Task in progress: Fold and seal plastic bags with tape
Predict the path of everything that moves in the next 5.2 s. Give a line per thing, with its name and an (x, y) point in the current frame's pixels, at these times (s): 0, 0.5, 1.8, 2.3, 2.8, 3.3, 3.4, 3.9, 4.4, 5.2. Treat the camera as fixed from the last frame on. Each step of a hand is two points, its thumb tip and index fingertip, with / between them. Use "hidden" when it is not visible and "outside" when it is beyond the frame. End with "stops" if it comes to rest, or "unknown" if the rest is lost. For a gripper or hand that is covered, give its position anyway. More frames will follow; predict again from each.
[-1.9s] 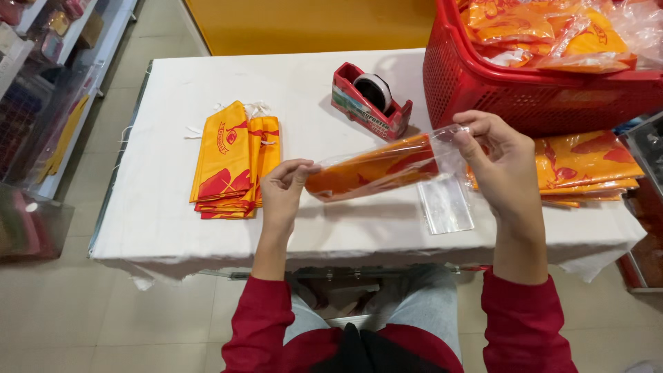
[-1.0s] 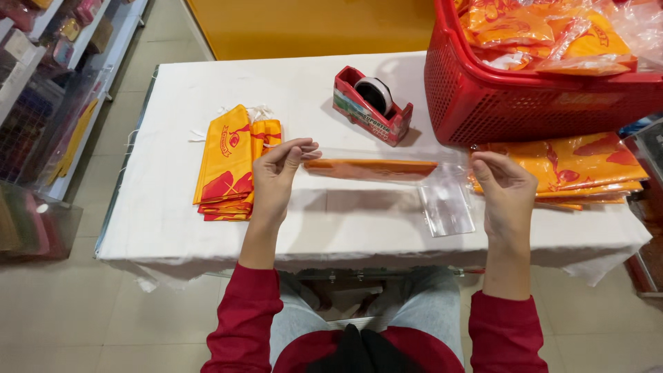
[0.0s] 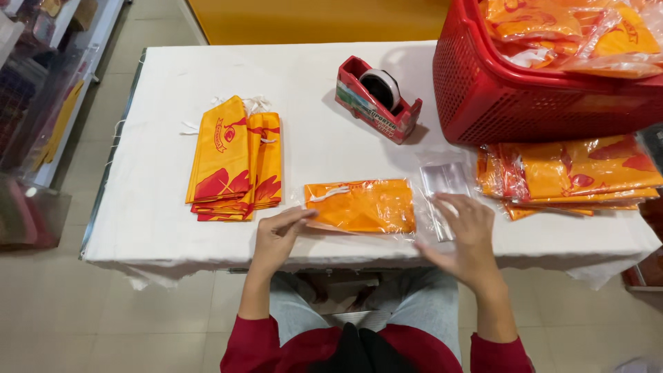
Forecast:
folded orange cloth in a clear plastic bag: (360, 206) (351, 202) (347, 214) (346, 216) (346, 204) (356, 205) (355, 204) (358, 202) (356, 203) (361, 205)
left hand: (310, 219)/(316, 211) (336, 248)/(323, 208) (317, 228)/(326, 217) (314, 228)/(325, 215) (325, 229)/(336, 218) (339, 249)/(349, 223) (343, 251)/(350, 224) (352, 204)/(343, 175) (351, 206)/(342, 176) (381, 256)/(376, 223)
right hand: (417, 243)/(430, 203) (399, 227)/(393, 221) (414, 214)/(414, 175) (404, 234)/(403, 188) (475, 178)/(462, 160) (368, 226)/(380, 193) (385, 209)/(400, 184) (353, 215)/(356, 184) (369, 209)/(387, 177) (437, 213)/(461, 201)

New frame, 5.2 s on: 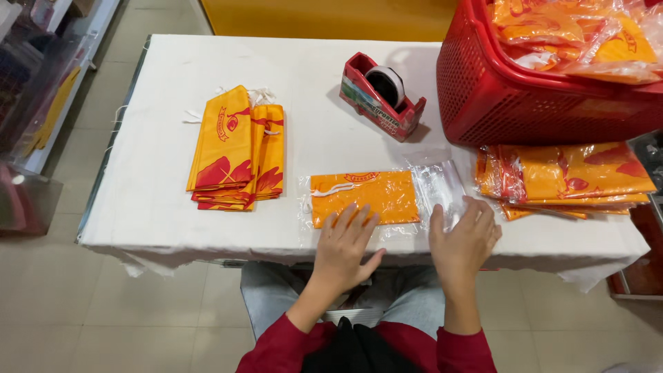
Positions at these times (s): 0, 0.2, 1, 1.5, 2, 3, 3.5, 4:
folded orange cloth in a clear plastic bag: (365, 199) (365, 199) (392, 166) (363, 171) (351, 190) (356, 196) stops
left hand: (382, 250)/(379, 217) (383, 250)/(381, 217) (362, 228)/(364, 210) (318, 185)/(326, 178) (312, 221)/(315, 216) (303, 215)/(301, 210) (302, 203)/(297, 209) (303, 194)/(294, 178)
right hand: (439, 210)/(462, 200) (445, 208)/(451, 211) (449, 112)/(454, 115) (462, 140)/(462, 134) (385, 249)/(384, 216) (421, 209)/(418, 206) (422, 206)/(425, 209) (424, 208)/(428, 210)

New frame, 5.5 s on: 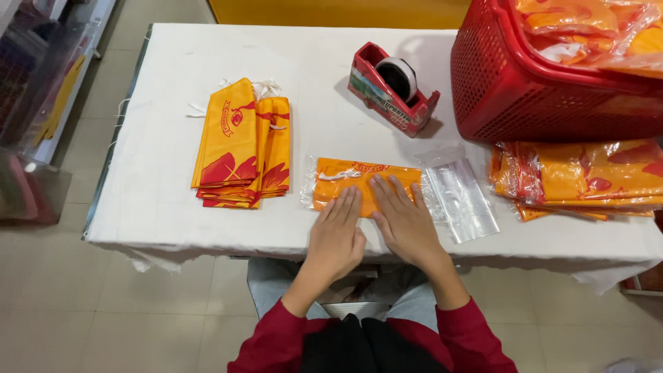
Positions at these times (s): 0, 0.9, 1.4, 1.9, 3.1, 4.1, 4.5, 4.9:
left hand: (358, 231)/(360, 193) (367, 234)/(357, 196) (365, 234)/(366, 201) (366, 234)/(370, 203) stops
right hand: (372, 212)/(371, 184) (371, 214)/(370, 184) (409, 204)/(416, 176) (437, 87)/(429, 84) (430, 81)/(426, 93) (442, 108)/(441, 125) (433, 109)/(433, 122) (433, 114)/(431, 123)

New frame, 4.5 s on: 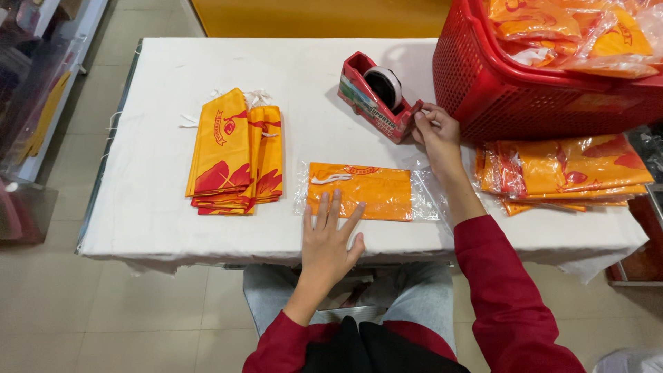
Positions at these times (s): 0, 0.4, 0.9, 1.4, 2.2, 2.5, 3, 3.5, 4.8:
folded orange cloth in a clear plastic bag: (359, 192) (360, 192) (357, 192) (357, 191) (356, 190) (356, 191) (349, 190) (336, 190) (339, 190)
left hand: (360, 234)/(362, 204) (361, 235)/(363, 205) (360, 234)/(367, 209) (360, 234)/(365, 209) (361, 234)/(363, 215) (360, 234)/(366, 208) (356, 236)/(358, 206) (330, 231)/(333, 200) (402, 245)/(403, 212)
right hand: (417, 112)/(418, 124) (417, 117)/(417, 125) (358, 197)/(362, 202) (354, 198)/(364, 205) (356, 206)/(364, 194) (361, 197)/(380, 178) (388, 210)/(395, 204) (392, 209)/(395, 205) (432, 134)/(424, 126)

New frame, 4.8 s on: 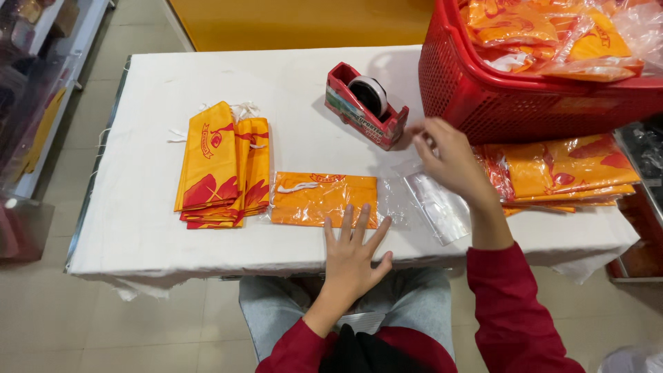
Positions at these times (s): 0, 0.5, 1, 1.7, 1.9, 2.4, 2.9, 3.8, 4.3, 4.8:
left hand: (390, 253)/(390, 220) (389, 254)/(389, 222) (390, 254)/(388, 222) (390, 254)/(388, 220) (390, 253)/(388, 220) (390, 254)/(388, 221) (390, 254)/(389, 222) (390, 254)/(387, 225) (389, 254)/(385, 226) (387, 255)/(381, 232)
right hand: (414, 141)/(406, 134) (391, 97)/(392, 118) (401, 92)/(398, 103) (414, 117)/(410, 131) (410, 120)/(410, 133) (408, 119)/(405, 129) (408, 118)/(404, 128) (376, 204)/(387, 217) (373, 211)/(383, 216) (373, 216)/(378, 214)

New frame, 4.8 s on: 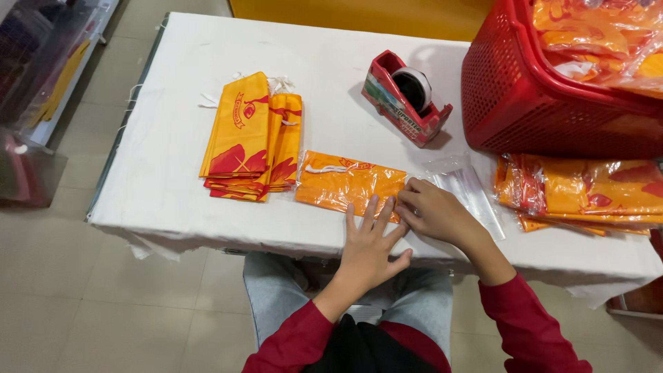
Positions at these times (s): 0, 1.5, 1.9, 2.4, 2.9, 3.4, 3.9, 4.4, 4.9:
folded orange cloth in a clear plastic bag: (351, 186) (377, 194) stops
left hand: (410, 252)/(405, 228) (359, 240)/(345, 199) stops
right hand: (399, 210)/(404, 210) (440, 210)/(434, 199) (445, 212)/(440, 196) (474, 163)/(508, 136) (445, 90)/(441, 106) (444, 94)/(433, 110) (442, 96)/(438, 105) (451, 107)/(446, 116) (452, 117)/(448, 124)

